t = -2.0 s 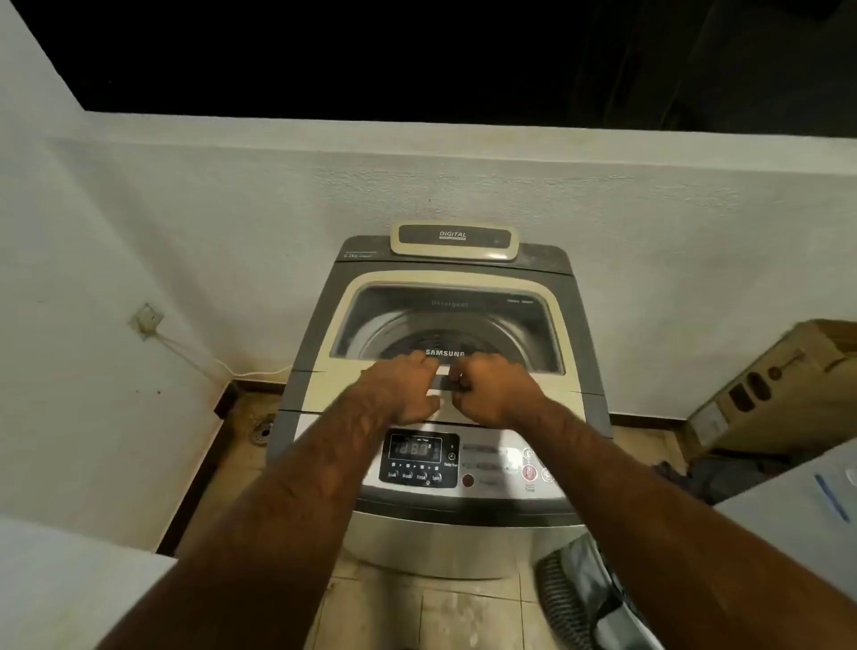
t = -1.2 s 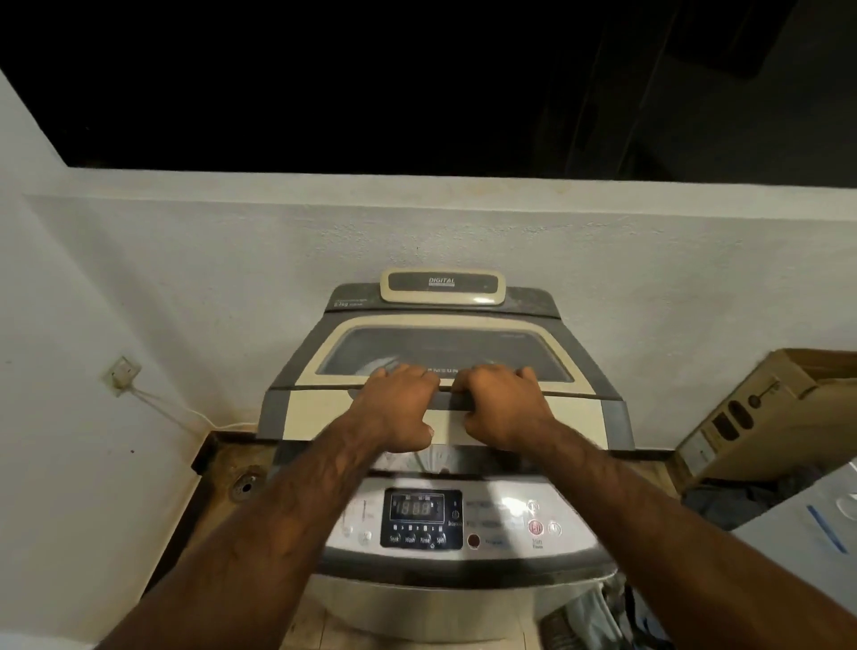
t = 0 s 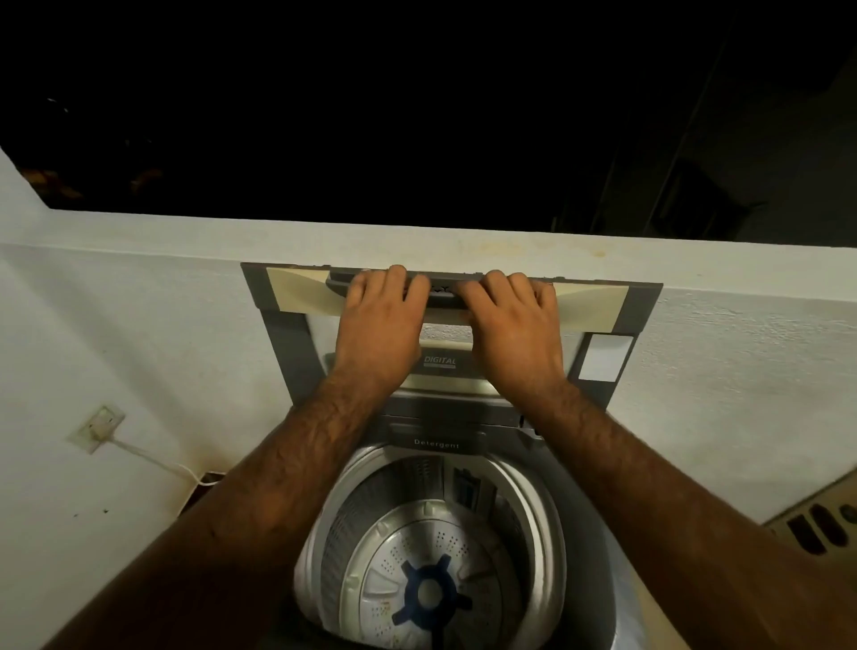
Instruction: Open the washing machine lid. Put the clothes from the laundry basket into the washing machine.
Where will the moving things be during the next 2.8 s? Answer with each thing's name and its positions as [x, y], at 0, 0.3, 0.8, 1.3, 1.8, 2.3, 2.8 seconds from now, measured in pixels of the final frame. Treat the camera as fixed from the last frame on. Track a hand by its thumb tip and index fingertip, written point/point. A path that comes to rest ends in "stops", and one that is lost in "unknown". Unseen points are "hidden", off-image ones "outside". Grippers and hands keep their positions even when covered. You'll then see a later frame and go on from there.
washing machine lid: [446, 338] [445, 340] [439, 350] [453, 307] stops
left hand: [411, 326]/[416, 285] [418, 320]/[417, 282] [409, 351]/[411, 288] [447, 405]/[458, 343] outside outside outside
right hand: [479, 333]/[470, 288] [473, 330]/[472, 287] [482, 357]/[481, 290] [498, 415]/[492, 349] outside outside outside

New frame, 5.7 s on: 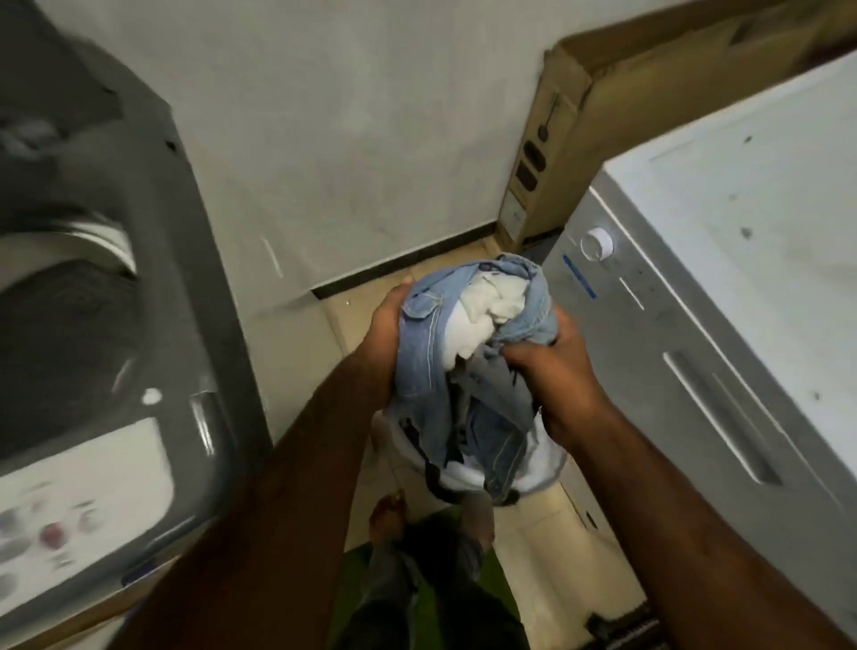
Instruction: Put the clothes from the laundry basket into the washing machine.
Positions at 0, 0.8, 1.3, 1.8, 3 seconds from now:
denim and white clothes bundle: [471, 355] outside outside outside outside
left hand: [418, 293]/[437, 298] outside outside outside outside
right hand: [491, 350]/[503, 294] outside outside outside outside

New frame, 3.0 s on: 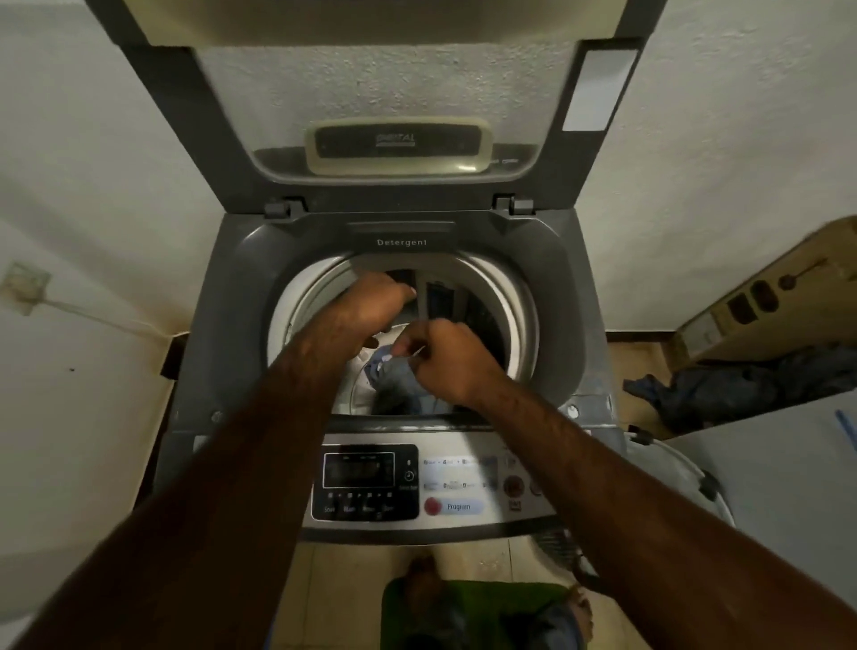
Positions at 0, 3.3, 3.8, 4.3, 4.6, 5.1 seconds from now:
blue and navy clothes bundle: hidden [607, 528] [666, 539] [696, 339] [515, 180] [414, 315]
left hand: [412, 290]/[412, 300] [610, 478]/[618, 489] [660, 462]/[676, 477] [700, 246]/[736, 278] [464, 32]/[536, 50] [367, 226]/[398, 249]
right hand: [414, 366]/[395, 356] [647, 525]/[636, 517] [744, 531]/[716, 507] outside/[847, 321] [624, 144]/[601, 140] [443, 282]/[418, 281]

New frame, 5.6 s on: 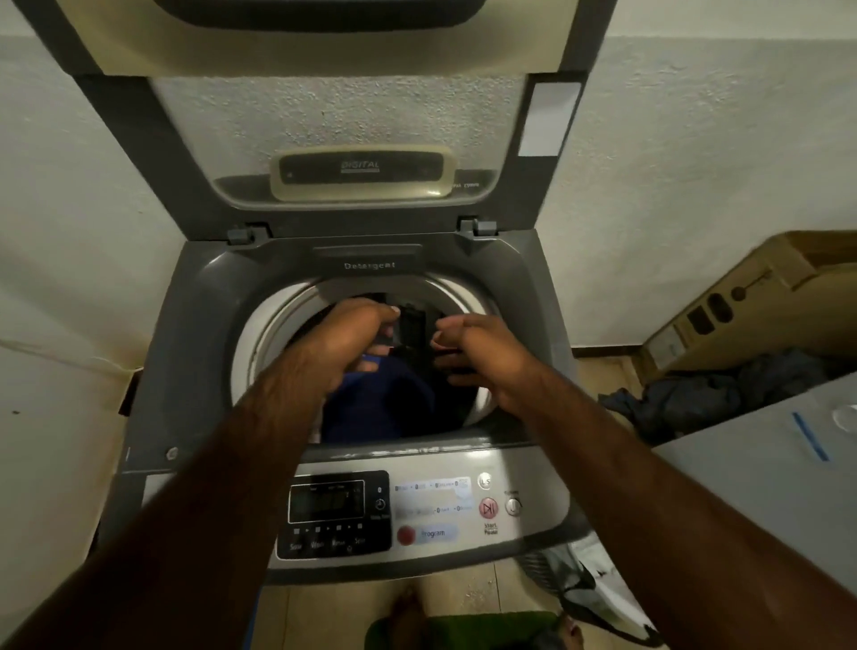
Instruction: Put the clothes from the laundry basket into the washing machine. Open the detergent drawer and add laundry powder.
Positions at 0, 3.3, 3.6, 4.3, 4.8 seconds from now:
white cloth bundle: [609, 583] [721, 512] [608, 418] [386, 342] [367, 418]
left hand: [397, 309]/[403, 318] [703, 436]/[724, 443] [569, 348]/[585, 352] [303, 312]/[338, 318] [325, 300]/[346, 320]

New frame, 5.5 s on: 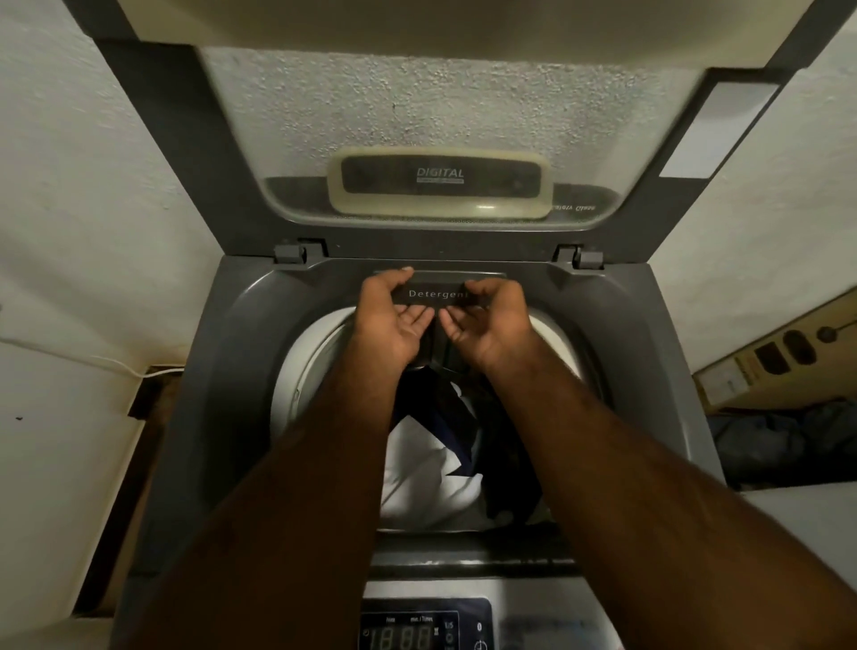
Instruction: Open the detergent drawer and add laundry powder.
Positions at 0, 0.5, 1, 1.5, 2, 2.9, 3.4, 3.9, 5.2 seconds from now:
gray detergent drawer: [439, 288] [438, 294] [441, 313] [440, 314] [500, 338] stops
left hand: [417, 275]/[419, 278] [420, 274]/[428, 287] [418, 303]/[431, 314] [417, 319]/[429, 332] [516, 401]/[530, 416] unknown
right hand: [464, 285]/[457, 282] [462, 292]/[454, 295] [480, 304]/[457, 314] [474, 319]/[455, 333] [544, 405]/[526, 398] unknown

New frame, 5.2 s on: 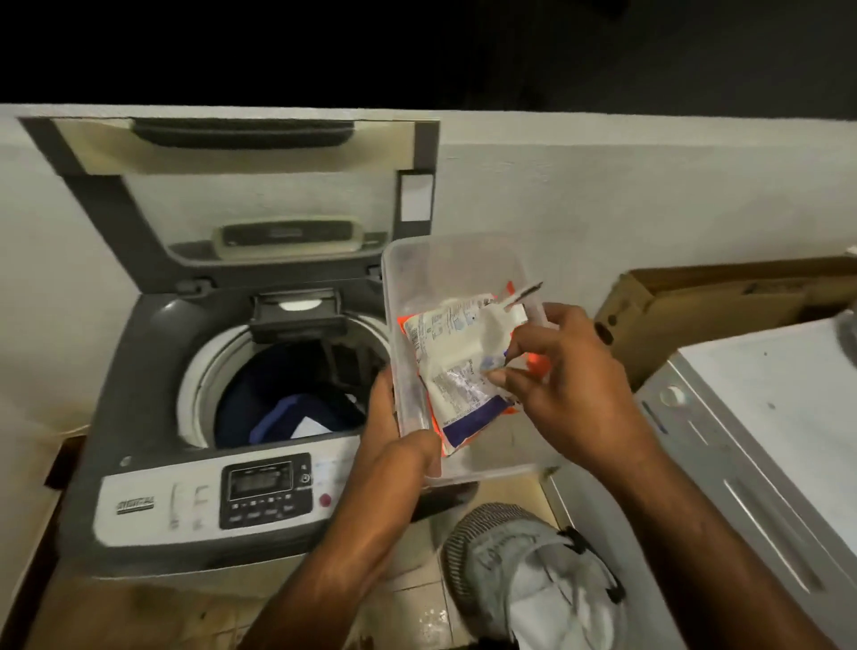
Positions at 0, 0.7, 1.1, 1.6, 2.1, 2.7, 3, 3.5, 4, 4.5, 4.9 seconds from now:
clear plastic container: [469, 355] [292, 370] [379, 394] [388, 413] [323, 402] [262, 424] [262, 426] [261, 390] [255, 340] [240, 335] [248, 329]
orange and white laundry powder packet: [465, 365] [313, 385] [391, 415] [385, 434] [329, 424] [270, 441] [273, 444] [272, 410] [266, 359] [254, 356] [264, 350]
metal spoon: [520, 296] [353, 341] [413, 373] [410, 398] [350, 379] [282, 401] [289, 397] [315, 326] [309, 275] [310, 290] [286, 295]
left hand: [445, 464]/[429, 356] [355, 408]/[274, 333] [376, 414]/[354, 406] [338, 396]/[327, 434] [277, 371]/[276, 408] [224, 387]/[226, 407] [221, 394]/[224, 419] [221, 375]/[221, 409] [220, 332]/[228, 352] [211, 333]/[216, 351] [221, 329]/[223, 355]
right hand: [483, 372]/[495, 367] [385, 430]/[321, 397] [422, 421]/[392, 402] [429, 397]/[405, 362] [368, 373]/[369, 347] [328, 375]/[301, 385] [354, 364]/[329, 372] [378, 318]/[358, 316] [357, 275]/[343, 273] [339, 293]/[335, 291] [326, 269]/[311, 274]

